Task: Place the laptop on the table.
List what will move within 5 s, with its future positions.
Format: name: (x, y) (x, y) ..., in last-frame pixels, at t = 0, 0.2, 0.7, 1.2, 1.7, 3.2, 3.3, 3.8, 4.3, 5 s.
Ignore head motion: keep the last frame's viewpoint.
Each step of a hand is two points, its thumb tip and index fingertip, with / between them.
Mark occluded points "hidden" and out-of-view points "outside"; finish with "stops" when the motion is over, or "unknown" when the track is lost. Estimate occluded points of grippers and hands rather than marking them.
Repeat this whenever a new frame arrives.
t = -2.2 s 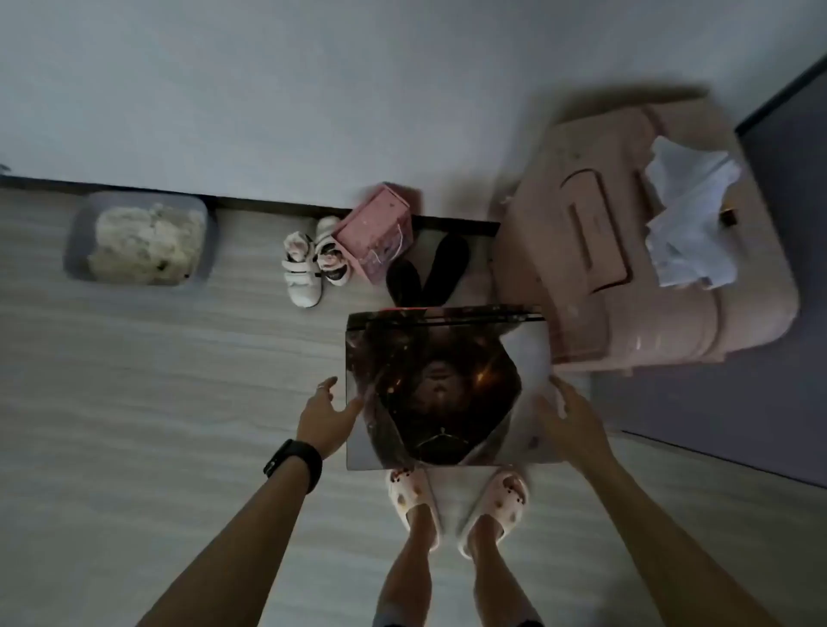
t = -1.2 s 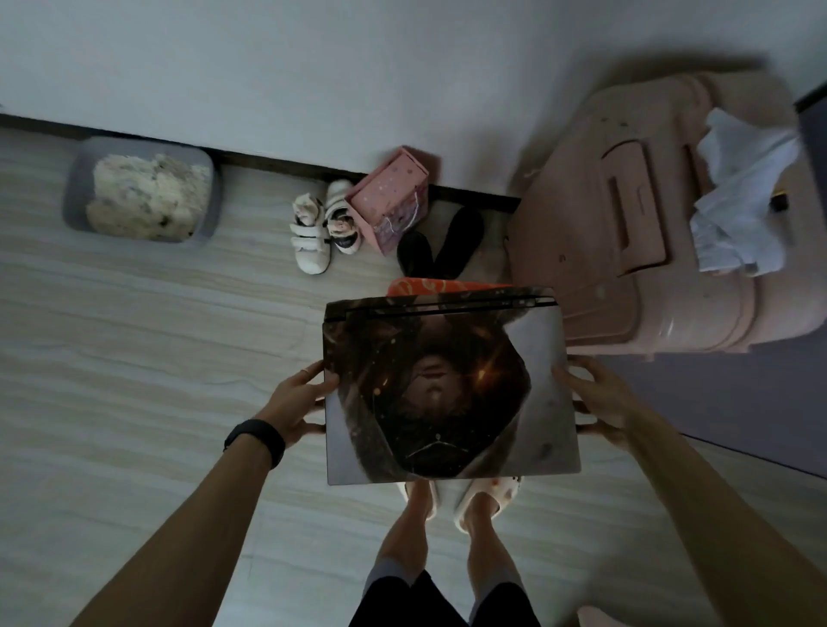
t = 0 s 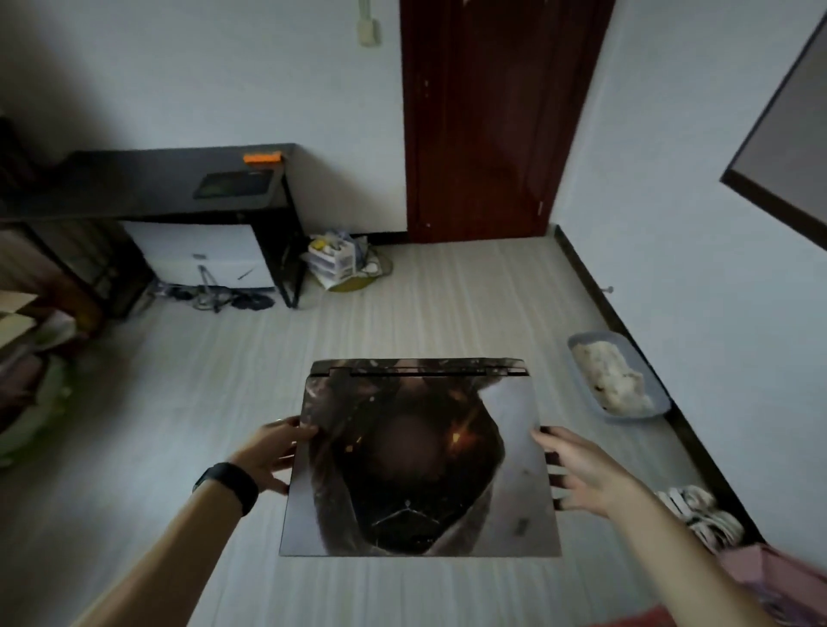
laptop with hooded-figure artwork on lid: (419, 454) (346, 422) (235, 332) (164, 261) (128, 217) (154, 192) (156, 194) (168, 198) (169, 202) (163, 194)
left hand: (319, 435)/(321, 426) (236, 413)/(234, 405) (124, 332)/(120, 334) (66, 255)/(58, 258) (38, 195)/(34, 199) (97, 165)/(101, 165) (102, 167)/(106, 167) (116, 169)/(121, 171) (116, 171)/(120, 171) (113, 183)/(111, 170)
right hand: (530, 434)/(527, 436) (433, 400)/(438, 391) (289, 286)/(295, 282) (198, 210)/(210, 208) (152, 176)/(175, 177) (168, 161)/(183, 166) (171, 163)/(186, 169) (181, 168)/(194, 173) (182, 169)/(194, 175) (151, 178)/(179, 172)

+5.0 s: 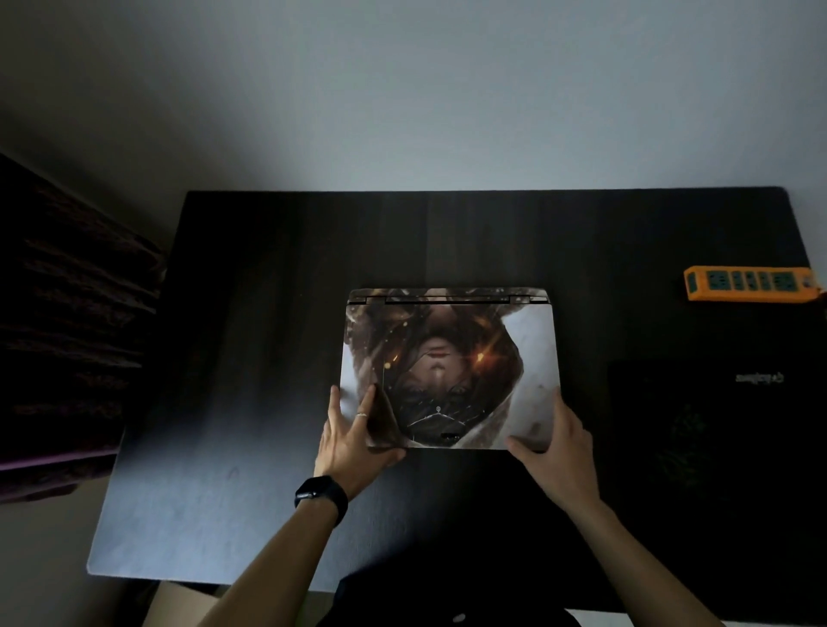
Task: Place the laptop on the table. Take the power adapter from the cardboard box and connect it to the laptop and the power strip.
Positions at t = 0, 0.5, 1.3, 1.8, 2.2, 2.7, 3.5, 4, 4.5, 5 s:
laptop with hooded-figure artwork on lid: (450, 367) (447, 366) (446, 348) (450, 341) (433, 327) (433, 327) (433, 327) hidden hidden hidden
left hand: (402, 455)/(370, 385) (388, 446)/(367, 383) (386, 425)/(366, 366) (359, 451)/(364, 402) (343, 515)/(343, 475) outside outside outside outside outside
right hand: (504, 441)/(557, 391) (511, 450)/(552, 392) (512, 428)/(551, 370) (517, 461)/(540, 405) (462, 506)/(457, 471) outside outside outside outside outside

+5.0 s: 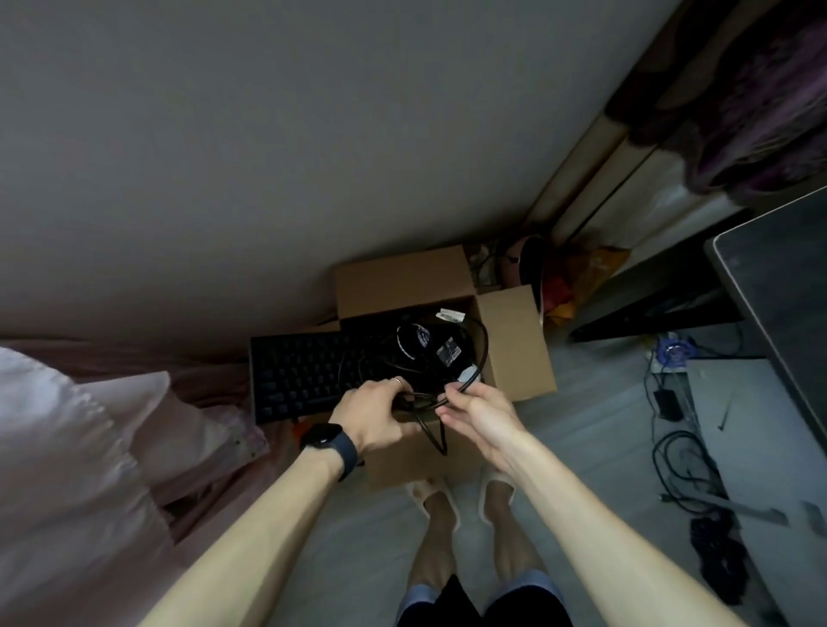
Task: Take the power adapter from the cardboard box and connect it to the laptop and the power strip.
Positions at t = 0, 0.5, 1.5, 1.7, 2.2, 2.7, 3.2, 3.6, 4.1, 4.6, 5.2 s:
black power adapter with cables: (447, 352) (457, 356) (446, 363) (456, 391) (482, 375) (458, 333) (440, 371) (431, 373) (429, 367) (419, 377) (515, 370)
left hand: (423, 422)/(413, 394) (444, 412)/(440, 395) (449, 331)/(440, 364) (430, 342)/(420, 383) (425, 322)/(436, 329) (478, 324)/(484, 271) (406, 369)/(413, 367) (382, 430)/(375, 411) (332, 431)/(339, 405) (311, 428)/(331, 409) (269, 426)/(287, 404)
right hand: (447, 393)/(444, 392) (470, 375)/(460, 382) (483, 411)/(469, 412) (508, 426)/(505, 434) (592, 422)/(576, 382) (536, 269)/(527, 241) (499, 331)/(493, 324) (456, 438)/(449, 435) (421, 387)/(425, 400) (403, 353)/(412, 368) (529, 351)/(514, 360)

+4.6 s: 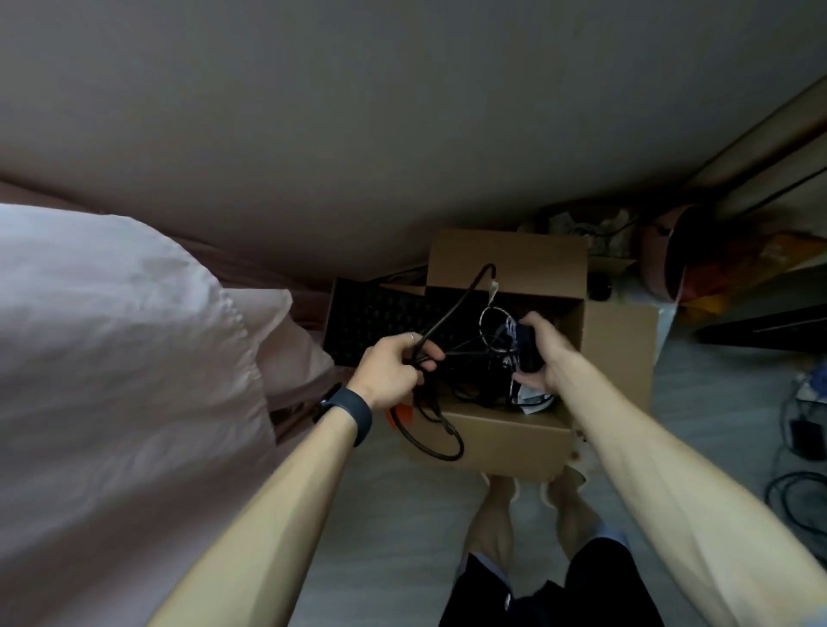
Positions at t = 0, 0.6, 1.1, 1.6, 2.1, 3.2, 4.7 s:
black power adapter with cables: (525, 346) (775, 419) hidden hidden hidden hidden hidden
left hand: (412, 376)/(437, 362) (424, 377)/(462, 359) unknown
right hand: (517, 318)/(519, 335) (785, 356)/(736, 362) unknown

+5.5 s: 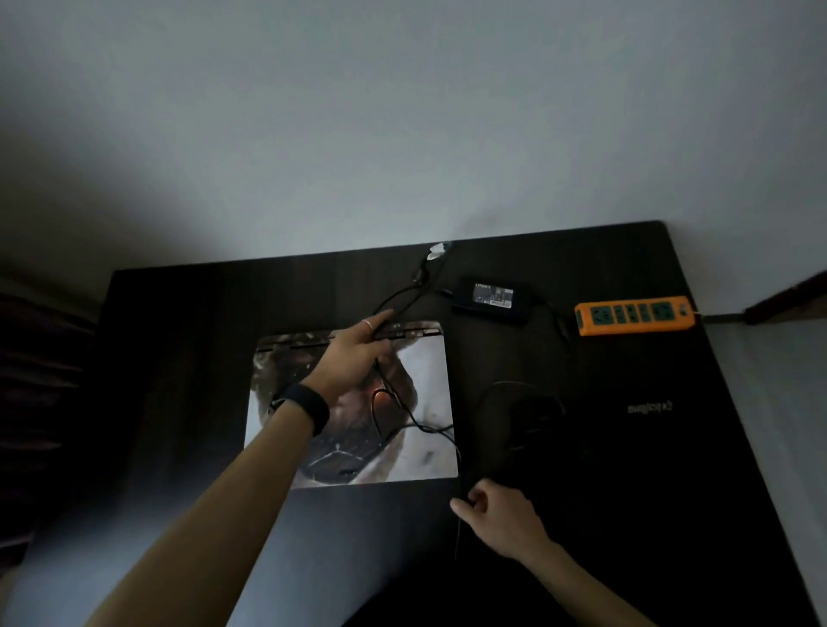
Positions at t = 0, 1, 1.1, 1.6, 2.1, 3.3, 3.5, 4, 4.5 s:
black power adapter with cables: (492, 299) (513, 313) (505, 307) (482, 294) (469, 285) (480, 285) stops
left hand: (389, 350)/(392, 319) (428, 409)/(418, 404) (389, 393)/(385, 403) (333, 310)/(342, 306) (363, 325)/(376, 311) (380, 343)/(358, 318) (379, 341)/(358, 316) (380, 344)/(360, 318) (384, 346)/(359, 321)
right hand: (450, 502)/(467, 508) (514, 308)/(508, 310) (530, 287)/(524, 291) (492, 314)/(513, 323) (406, 321)/(407, 290) (387, 305)/(394, 306) (391, 302)/(400, 308) (396, 310)/(403, 316) (399, 301)/(403, 309)

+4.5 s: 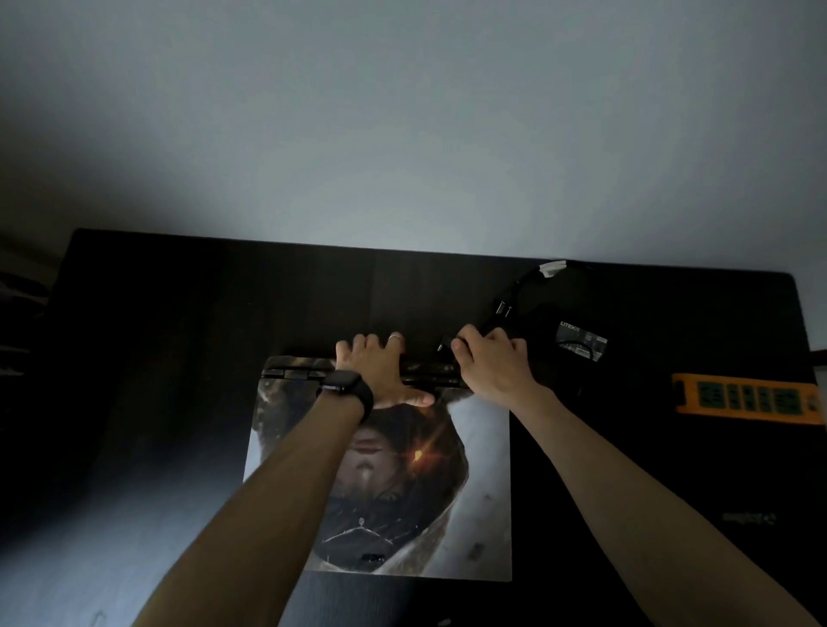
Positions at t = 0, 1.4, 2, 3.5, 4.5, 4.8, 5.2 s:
laptop with hooded-figure artwork on lid: (380, 465) (377, 498) (378, 492) (386, 477) (392, 484) stops
black power adapter with cables: (579, 340) (578, 351) (577, 350) (598, 329) (621, 337) (633, 346) (694, 371)
left hand: (433, 396)/(398, 349) (443, 457)/(409, 395) (442, 446)/(408, 387) (441, 406)/(418, 356) (567, 427)/(517, 431) (588, 404)/(596, 415) (674, 291)/(670, 299)
right hand: (458, 338)/(459, 345) (485, 368)/(475, 366) (444, 390)/(440, 385) (475, 386)/(488, 360) (700, 258)/(700, 245) outside outside

